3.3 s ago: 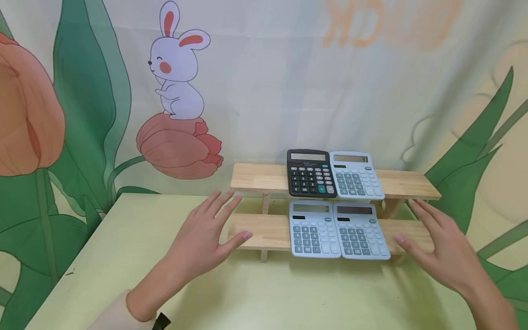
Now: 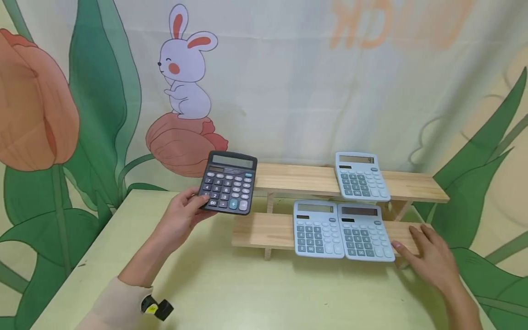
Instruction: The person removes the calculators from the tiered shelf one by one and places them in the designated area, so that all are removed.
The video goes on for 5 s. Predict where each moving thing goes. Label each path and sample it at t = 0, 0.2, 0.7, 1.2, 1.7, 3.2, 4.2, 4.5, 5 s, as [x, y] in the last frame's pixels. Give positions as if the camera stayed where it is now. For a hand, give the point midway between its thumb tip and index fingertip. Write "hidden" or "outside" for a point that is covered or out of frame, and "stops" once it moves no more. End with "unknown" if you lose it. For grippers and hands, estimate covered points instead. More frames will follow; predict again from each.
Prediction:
black calculator: [229, 182] [207, 184] [176, 197] [172, 212] stops
left hand: [215, 189] [195, 190] [168, 203] [164, 215] [161, 215] [266, 178] [335, 189] [344, 194] [344, 192]

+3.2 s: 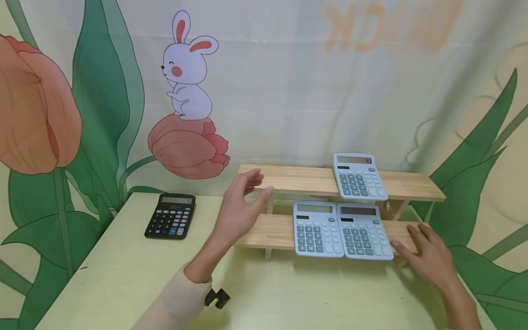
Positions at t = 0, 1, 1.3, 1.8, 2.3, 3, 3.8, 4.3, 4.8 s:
light blue calculator: [360, 177] [360, 177] [360, 177] [359, 177] [351, 185] [352, 185] [340, 184] [285, 183] [220, 177]
left hand: [266, 179] [334, 189] [343, 194] [343, 192] [336, 203] [340, 190] [326, 189] [274, 187] [216, 181]

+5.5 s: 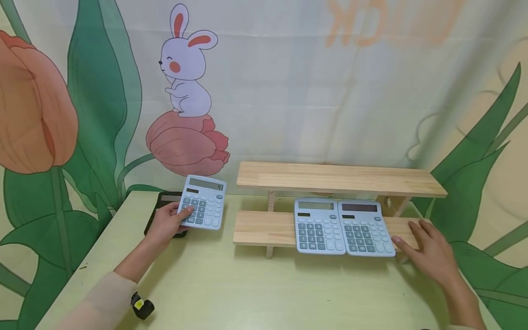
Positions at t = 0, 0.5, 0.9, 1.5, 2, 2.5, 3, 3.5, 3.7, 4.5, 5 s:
light blue calculator: [202, 202] [213, 213] stops
left hand: [197, 202] [207, 211] [206, 214] [203, 215] [208, 211] [234, 209] [280, 234] [303, 245] [302, 243] [292, 257] [294, 258]

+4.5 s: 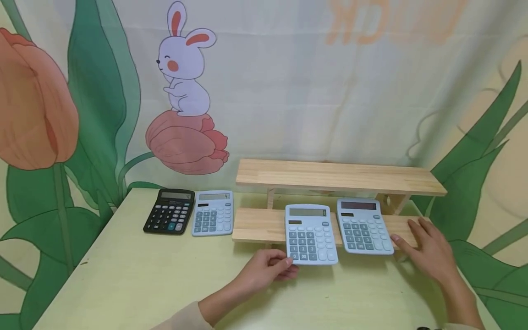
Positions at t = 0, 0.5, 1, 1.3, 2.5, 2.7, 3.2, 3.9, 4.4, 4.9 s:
light blue calculator: [311, 235] [311, 235] [311, 235] [312, 236] [278, 234] [249, 221] [188, 211] [153, 239] [150, 247] [154, 247]
left hand: [291, 255] [292, 255] [297, 243] [296, 239] [267, 231] [240, 219] [185, 209] [151, 233] [147, 240] [148, 244]

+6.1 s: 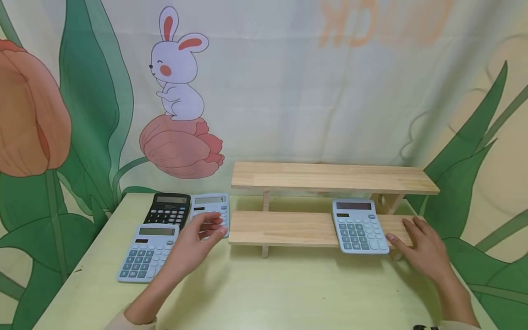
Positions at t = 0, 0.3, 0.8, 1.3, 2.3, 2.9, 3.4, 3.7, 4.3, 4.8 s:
light blue calculator with dark display: [360, 226] [360, 226] [360, 226] [360, 226] [357, 232] [355, 241] [356, 243] [353, 246] [316, 239] [258, 231]
left hand: [228, 216] [266, 212] [324, 225] [338, 244] [335, 247] [331, 250] [338, 242] [334, 243] [299, 235] [246, 227]

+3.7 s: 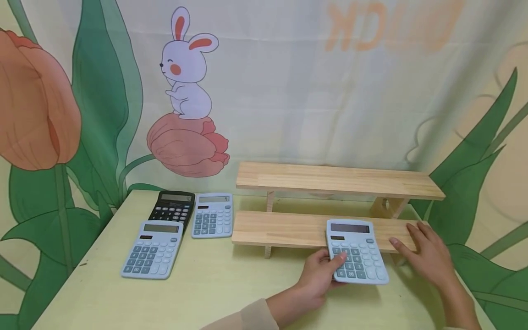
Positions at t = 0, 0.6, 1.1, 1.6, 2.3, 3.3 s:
light blue calculator with dark display: [356, 250] [319, 242] [260, 232] [207, 222] [212, 248] [207, 247]
left hand: [337, 246] [303, 236] [250, 227] [202, 220] [207, 243] [198, 243]

